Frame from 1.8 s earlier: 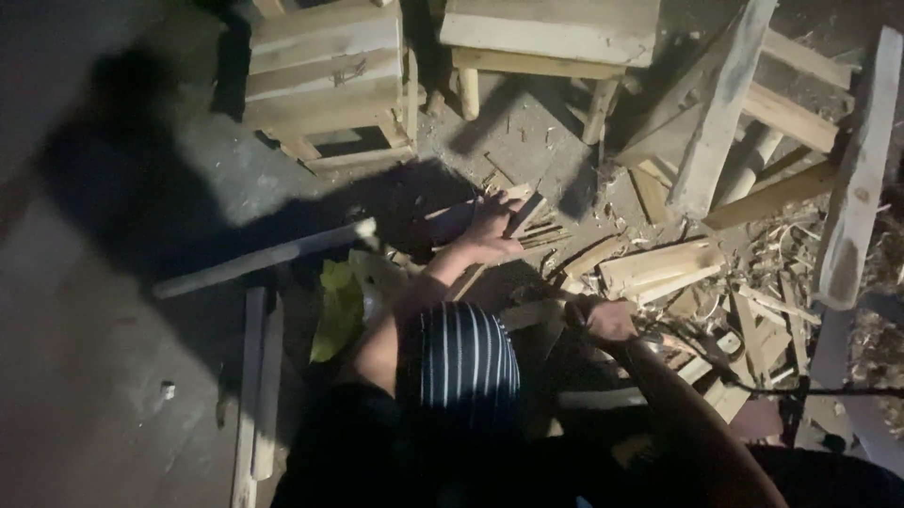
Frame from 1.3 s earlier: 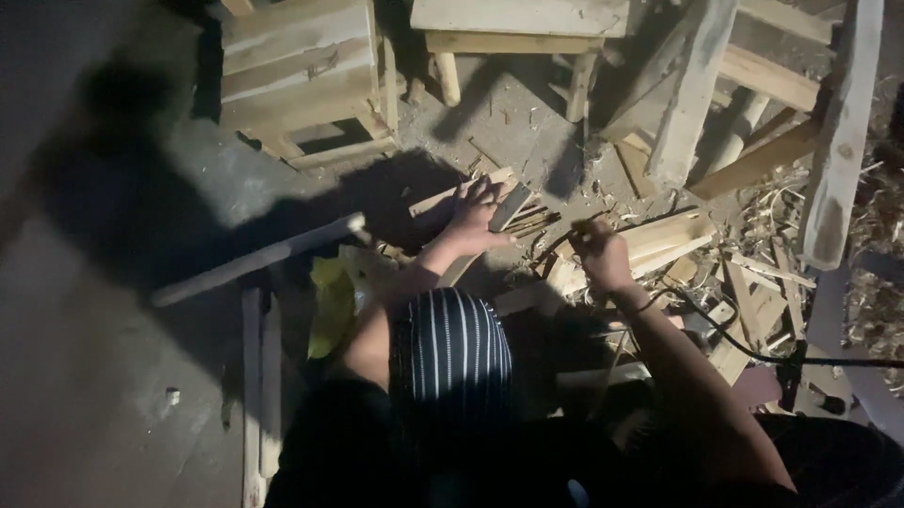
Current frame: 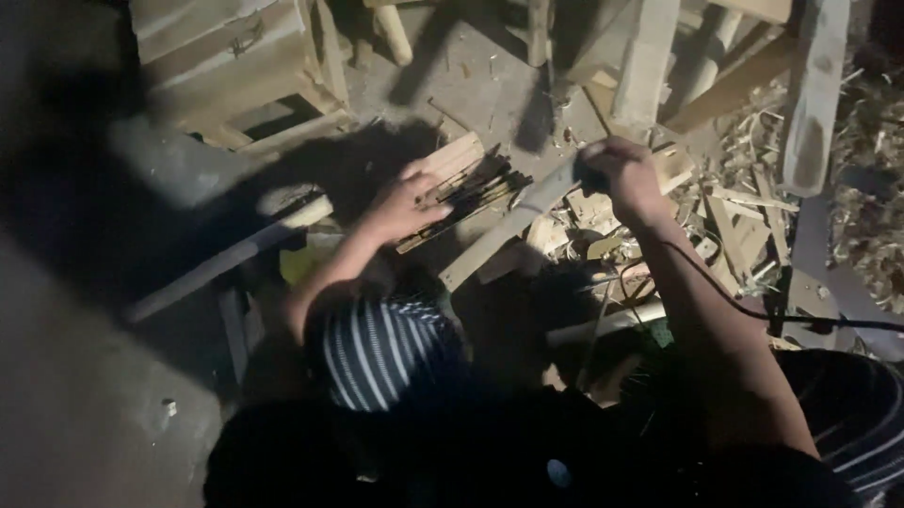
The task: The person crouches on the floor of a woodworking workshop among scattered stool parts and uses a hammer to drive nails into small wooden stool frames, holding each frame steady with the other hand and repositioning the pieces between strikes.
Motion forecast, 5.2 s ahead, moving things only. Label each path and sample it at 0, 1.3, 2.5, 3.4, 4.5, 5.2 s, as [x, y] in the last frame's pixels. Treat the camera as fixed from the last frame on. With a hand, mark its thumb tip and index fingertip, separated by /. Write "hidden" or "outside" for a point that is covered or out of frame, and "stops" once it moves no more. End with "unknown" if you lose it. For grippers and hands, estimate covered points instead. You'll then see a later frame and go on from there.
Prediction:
claw hammer with black grip: hidden [587, 274] [587, 274] [602, 289] [655, 257] [589, 213]
long flat wooden slat: [508, 227] [513, 217] [464, 264] [447, 296] stops
stack of short wooden boards: [459, 190] [443, 176] [443, 176] [443, 176] [439, 176] [441, 188]
left hand: [452, 217]/[440, 188] [537, 207]/[537, 193] [491, 270]/[489, 244] [562, 327]/[539, 327] [472, 198]/[429, 143] [476, 215]/[434, 155]
right hand: [583, 160]/[580, 156] [581, 183]/[581, 185] [588, 287]/[595, 264] [619, 290]/[620, 287] [638, 260]/[646, 240] [579, 222]/[593, 205]

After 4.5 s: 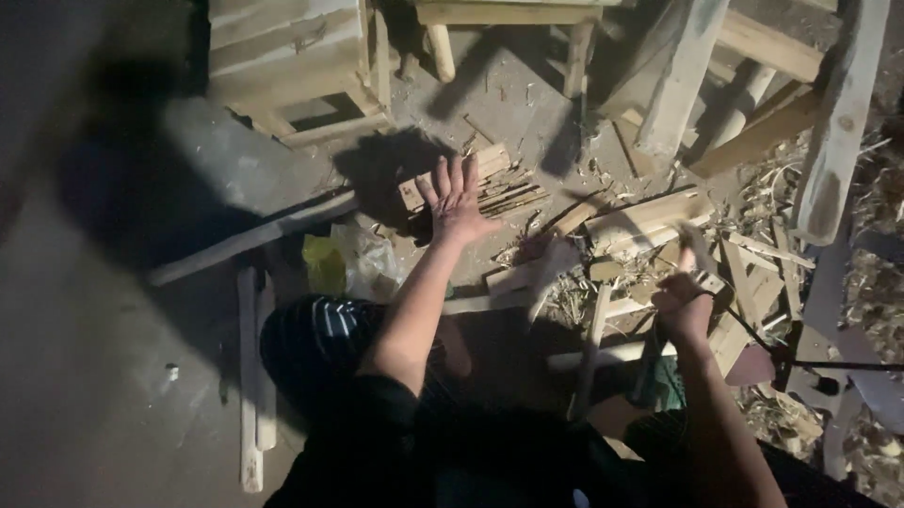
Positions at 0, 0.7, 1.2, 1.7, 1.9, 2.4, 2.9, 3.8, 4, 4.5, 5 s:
claw hammer with black grip: [675, 296] [617, 244] [606, 226] [608, 235] [596, 225] [587, 227] [541, 217] [565, 141] [552, 183] [569, 185] [610, 164]
left hand: [501, 215]/[466, 158] [503, 232]/[470, 169] [504, 234]/[470, 171] [505, 233]/[473, 172] [500, 235]/[475, 174] [508, 223]/[477, 168] [507, 225]/[469, 163] [491, 230]/[468, 167] [492, 226]/[470, 166] [505, 226]/[466, 166] [497, 231]/[470, 164]
right hand: [657, 297]/[667, 278] [603, 252]/[619, 237] [595, 223]/[595, 209] [590, 223]/[582, 213] [582, 226]/[571, 213] [668, 267]/[611, 223] [588, 233]/[575, 219] [571, 135]/[583, 110] [535, 190]/[563, 167] [543, 183]/[595, 161] [647, 123]/[667, 125]

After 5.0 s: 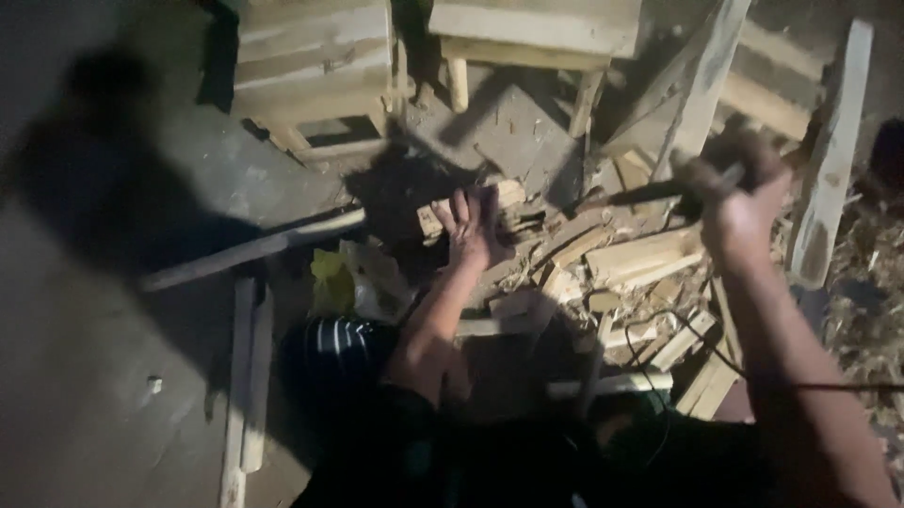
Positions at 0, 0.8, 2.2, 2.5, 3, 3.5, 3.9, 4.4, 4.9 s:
claw hammer with black grip: [653, 190] [664, 171] [686, 261] [695, 286] [634, 290] [641, 275] stops
left hand: [513, 249]/[492, 184] [481, 225]/[499, 185] [559, 235]/[556, 235] [555, 231]/[552, 227] [561, 240]/[553, 225] [543, 245]/[540, 210] [539, 245]/[542, 209] stops
right hand: [685, 156]/[702, 159] [768, 121]/[775, 115] [751, 256]/[789, 264] [686, 312]/[705, 308] [601, 336]/[609, 337] [551, 245]/[555, 230] [557, 249]/[561, 229] stops

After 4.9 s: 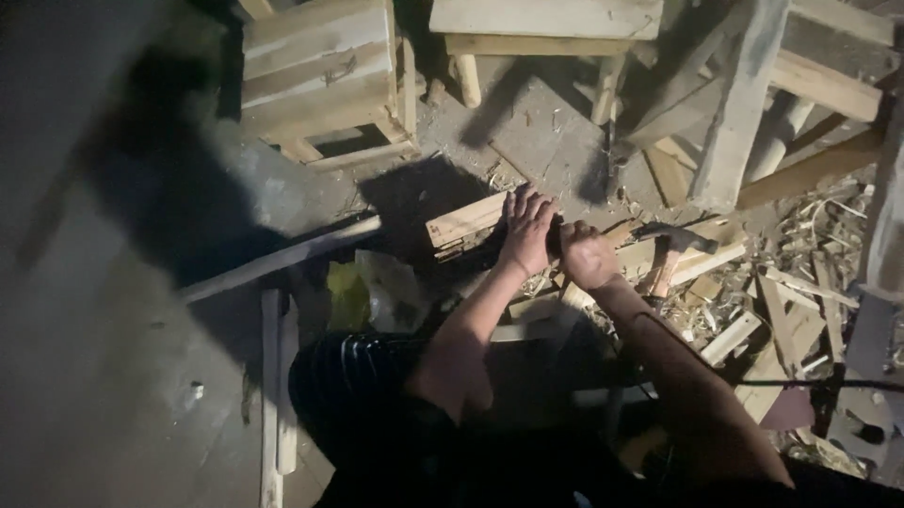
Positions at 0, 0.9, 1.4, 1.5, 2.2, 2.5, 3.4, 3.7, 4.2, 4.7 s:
claw hammer with black grip: [660, 284] [660, 284] [660, 284] [660, 284] [660, 284] [660, 284] [684, 311] [666, 302] [630, 310] [653, 326]
left hand: [549, 252]/[555, 205] [560, 250]/[554, 201] [550, 239]/[556, 198] [563, 242]/[562, 203] [571, 235]/[565, 232] [569, 232]/[562, 228] [554, 259]/[548, 223] [562, 263]/[553, 231] stops
right hand: [568, 248]/[577, 235] [568, 234]/[576, 226] [564, 233]/[574, 224] [571, 234]/[576, 225] [609, 285]/[623, 267] [578, 266]/[589, 244] [662, 314]/[661, 310] [639, 313]/[648, 310] [619, 336]/[625, 322] [633, 339]/[635, 333]

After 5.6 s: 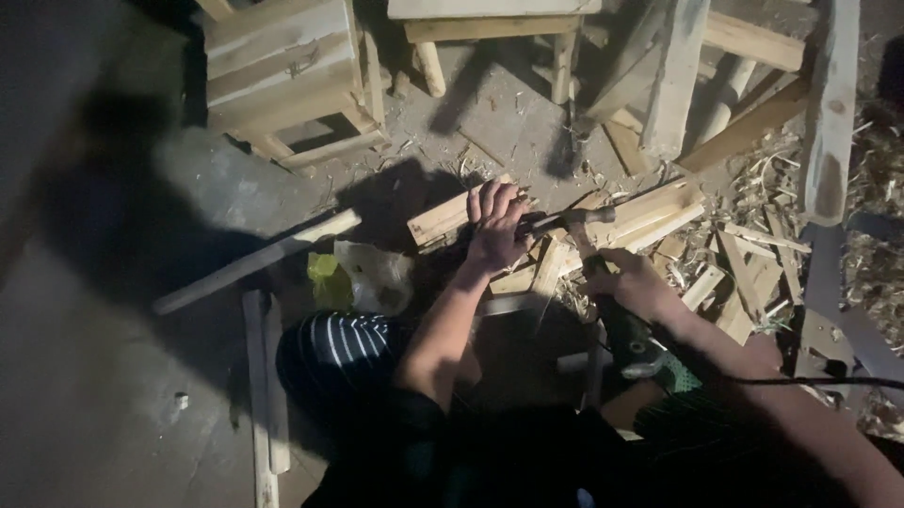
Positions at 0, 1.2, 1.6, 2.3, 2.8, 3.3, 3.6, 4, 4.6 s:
claw hammer with black grip: [600, 279] [642, 322] [639, 321] [633, 327] [667, 306] [649, 312] stops
long flat wooden slat: [484, 305] [484, 305] [484, 305] [484, 305] [498, 298] [493, 287] [496, 280] [486, 289] [487, 231]
stack of short wooden boards: [472, 226] [477, 191] stops
left hand: [529, 238]/[525, 207] [516, 203]/[514, 175] [530, 213]/[537, 191] [551, 260]/[551, 263] [511, 298]/[509, 291] [486, 310]/[486, 304] [503, 294]/[484, 312] [495, 305]/[493, 292] [477, 227]/[477, 204]
right hand: [599, 285]/[583, 270] [626, 350]/[623, 304] [615, 351]/[624, 311] [611, 353]/[601, 317] [654, 321]/[659, 323] [558, 327]/[560, 323] [543, 334]/[546, 328] [558, 317]/[563, 313] [578, 247]/[578, 239]

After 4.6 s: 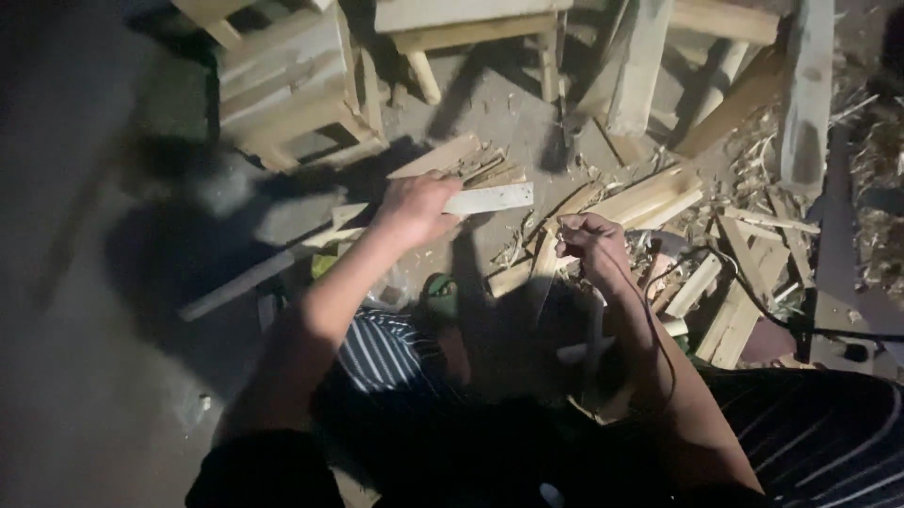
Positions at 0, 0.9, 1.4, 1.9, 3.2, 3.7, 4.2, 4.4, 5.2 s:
long flat wooden slat: [431, 207] [465, 183] [475, 196] [493, 195] [453, 116] [521, 112] [692, 96] [710, 91] [732, 96]
left hand: [458, 219]/[458, 197] [489, 194]/[494, 157] [488, 218]/[492, 180] [397, 155]/[415, 178] [395, 127]/[406, 127] [460, 118]/[470, 110] [609, 86]/[610, 92] stops
right hand: [563, 233]/[563, 226] [596, 204]/[598, 192] [587, 191]/[579, 184] [615, 177]/[616, 181] [715, 143]/[704, 138] [865, 97]/[868, 74] [857, 140]/[851, 140] [858, 163]/[842, 148] [827, 147]/[822, 147]

